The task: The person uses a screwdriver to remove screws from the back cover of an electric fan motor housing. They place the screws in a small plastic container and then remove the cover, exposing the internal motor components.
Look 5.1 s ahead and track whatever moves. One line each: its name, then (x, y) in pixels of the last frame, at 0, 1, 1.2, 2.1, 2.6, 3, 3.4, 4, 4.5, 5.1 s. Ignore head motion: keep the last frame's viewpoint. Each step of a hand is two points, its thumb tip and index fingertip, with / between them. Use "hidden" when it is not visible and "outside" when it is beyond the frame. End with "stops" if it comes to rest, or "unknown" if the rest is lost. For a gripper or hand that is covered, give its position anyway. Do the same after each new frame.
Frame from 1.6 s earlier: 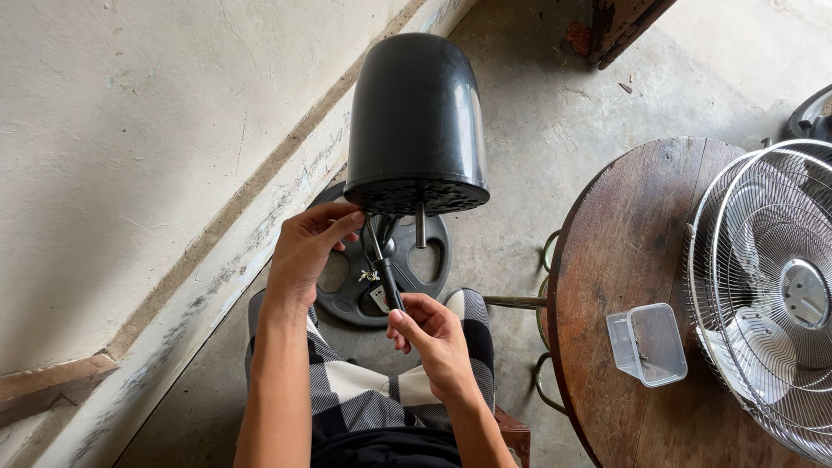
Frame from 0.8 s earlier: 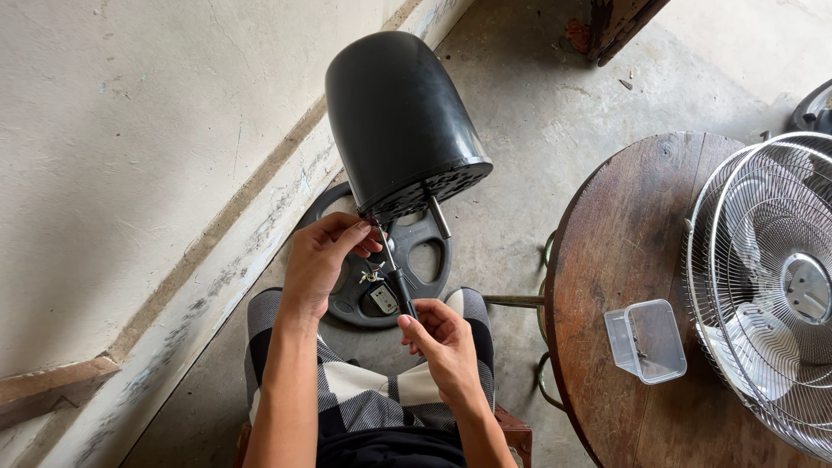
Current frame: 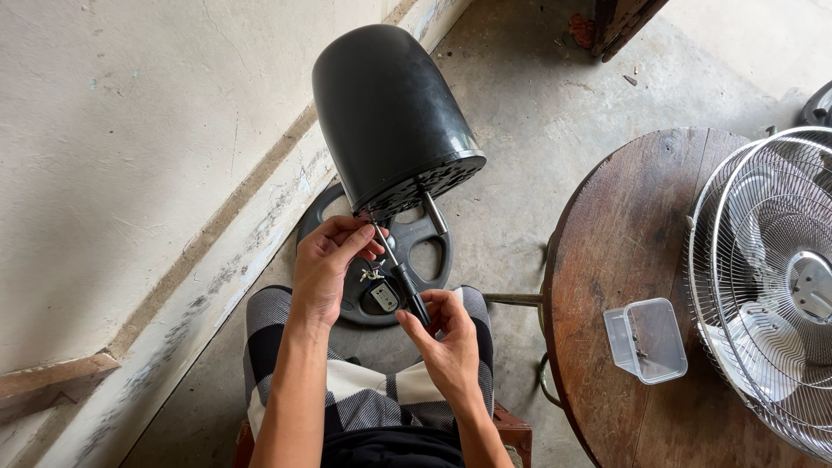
black-handled screwdriver: (403, 276) (397, 273) (396, 273) (391, 273) (393, 275) (391, 275) (390, 275) stops
right hand: (399, 316)/(415, 301) (404, 308)/(403, 290) (402, 308)/(403, 291) (390, 313)/(400, 290) (393, 313)/(402, 290) (403, 310)/(401, 288) (401, 313)/(403, 287) (397, 312)/(404, 287) (395, 316)/(403, 289) (392, 312)/(397, 286)

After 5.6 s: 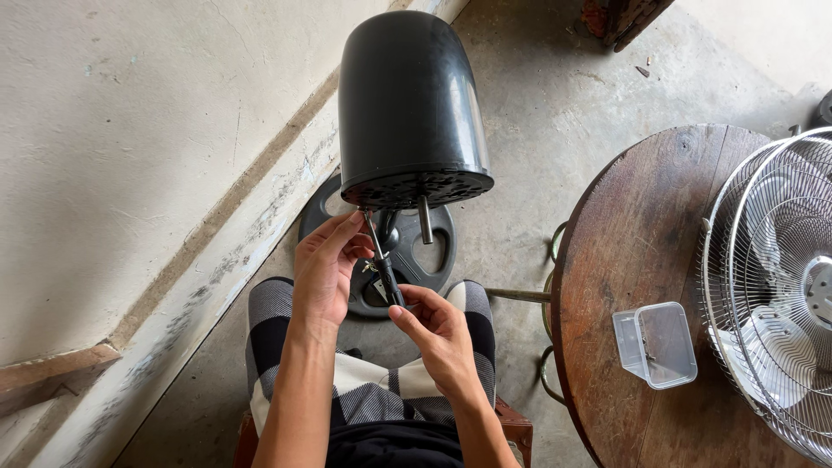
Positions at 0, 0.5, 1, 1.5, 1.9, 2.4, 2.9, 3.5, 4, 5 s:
black-handled screwdriver: (385, 268) (381, 268) (379, 269) (381, 267) (384, 268) (386, 266) (386, 266) (388, 268) (397, 294) (479, 351)
small silver screw: hidden hidden hidden hidden hidden hidden hidden (360, 216) (377, 269) (434, 367)
left hand: (355, 220)/(363, 218) (355, 220)/(359, 221) (359, 219)/(362, 220) (355, 213)/(360, 212) (355, 212)/(357, 212) (350, 208)/(358, 213) (346, 211)/(354, 216) (347, 225)/(357, 226) (362, 273)/(376, 273) (424, 382)/(421, 381)
right hand: (392, 309)/(392, 290) (381, 311)/(388, 291) (374, 316)/(389, 293) (376, 312)/(390, 290) (379, 312)/(394, 289) (382, 310)/(397, 287) (382, 308)/(395, 287) (384, 313)/(398, 289) (394, 339)/(404, 305) (442, 368)/(434, 349)

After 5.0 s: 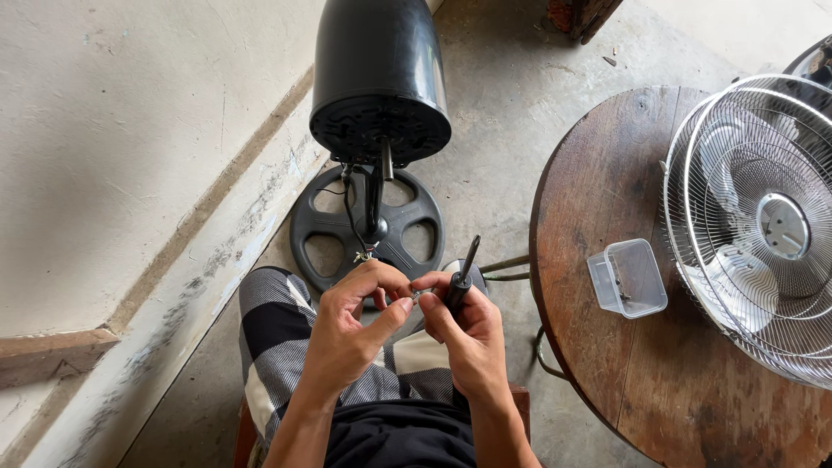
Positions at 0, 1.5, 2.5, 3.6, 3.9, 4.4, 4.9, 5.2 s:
black-handled screwdriver: (460, 281) (510, 324) (611, 348) (646, 327) (644, 324) (649, 324) (637, 326) (620, 326)
small silver screw: (419, 295) (487, 357) (605, 352) (636, 298) (639, 292) (632, 285) hidden hidden
left hand: (409, 303)/(406, 303) (475, 362)/(477, 342) (587, 354)/(597, 338) (617, 305)/(624, 290) (620, 301)/(625, 287) (620, 298)/(624, 286) (602, 302)/(607, 290) (574, 308)/(578, 295)
right hand: (427, 298)/(419, 284) (485, 348)/(471, 345) (578, 357)/(567, 350) (621, 314)/(618, 312) (625, 309)/(620, 308) (632, 309)/(627, 303) (621, 314)/(614, 307) (601, 314)/(594, 304)

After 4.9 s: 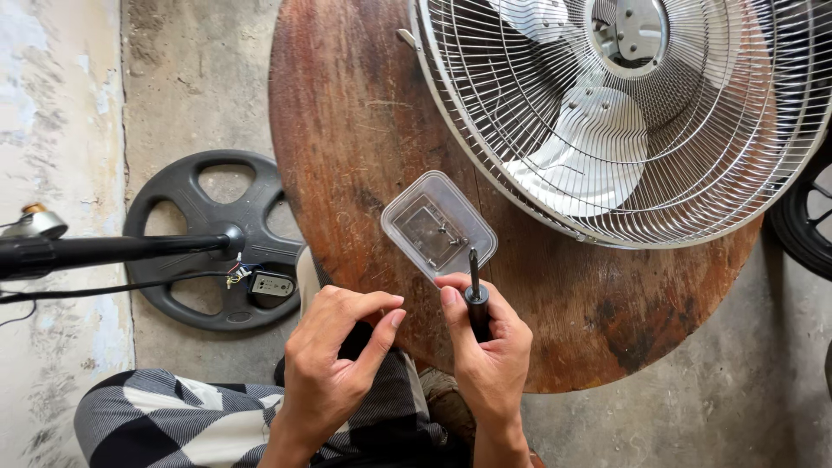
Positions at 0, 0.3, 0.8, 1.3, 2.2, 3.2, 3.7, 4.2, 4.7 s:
black-handled screwdriver: (476, 296) (433, 332) (310, 384) (181, 376) (107, 263) (86, 233) (70, 231) (74, 238) (86, 245)
left hand: (396, 314)/(391, 299) (343, 362)/(333, 349) (150, 450)/(128, 445) outside outside outside outside outside outside
right hand: (449, 293)/(442, 282) (402, 329)/(394, 315) (276, 394)/(275, 378) (147, 391)/(155, 386) (67, 278)/(78, 227) (54, 251)/(54, 219) (38, 246)/(31, 215) (45, 252)/(37, 217) (55, 257)/(48, 226)

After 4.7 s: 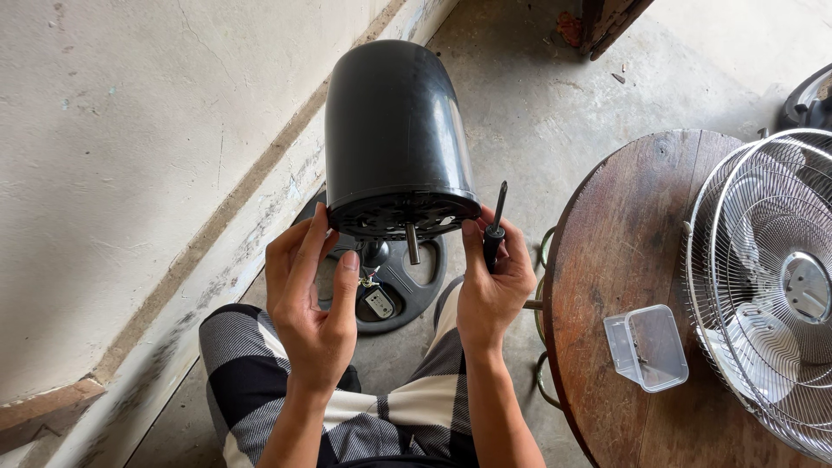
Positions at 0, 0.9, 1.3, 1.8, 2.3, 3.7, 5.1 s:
black-handled screwdriver: (494, 233) (494, 241) (495, 245) (495, 248) (497, 251) (497, 252) (515, 331)
round black perforated cover plate: (404, 214) (405, 227) (405, 231) (406, 235) (408, 243) (409, 255) (431, 355)
black fan motor housing: (397, 127) (395, 129) (394, 129) (394, 130) (394, 131) (389, 144) (389, 144)
left hand: (349, 256)/(325, 214) (347, 263)/(326, 223) (344, 263)/(327, 225) (342, 257)/(329, 229) (340, 255)/(332, 239) (344, 256)/(333, 251) (359, 319)/(354, 312)
right hand: (470, 228)/(480, 211) (468, 238)/(478, 219) (471, 240)/(481, 223) (471, 243)/(480, 224) (472, 247)/(480, 230) (474, 251)/(478, 236) (505, 334)/(491, 324)

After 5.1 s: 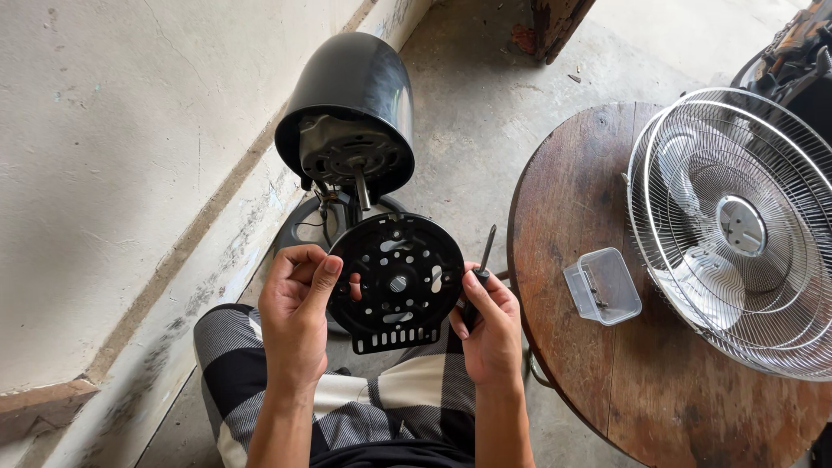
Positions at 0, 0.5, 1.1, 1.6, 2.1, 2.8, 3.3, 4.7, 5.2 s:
black-handled screwdriver: (481, 273) (496, 300) (514, 312) (516, 325) (495, 314) (491, 305) (505, 307) (644, 384) (721, 394)
round black perforated cover plate: (397, 278) (416, 301) (430, 302) (435, 296) (442, 305) (421, 307) (433, 299) (595, 319) (671, 319)
left hand: (335, 263)/(331, 261) (358, 283)/(353, 280) (401, 303)/(398, 287) (478, 381)/(427, 269) (453, 384)/(428, 270) (396, 376)/(403, 296) (400, 331)/(418, 297) (581, 315)/(572, 290) (612, 353)/(648, 350)
right hand: (472, 277)/(459, 270) (480, 302)/(467, 295) (499, 311)/(489, 302) (490, 325)/(490, 318) (475, 312)/(468, 306) (454, 311)/(468, 294) (479, 306)/(482, 299) (610, 386)/(616, 362) (688, 391)/(695, 370)

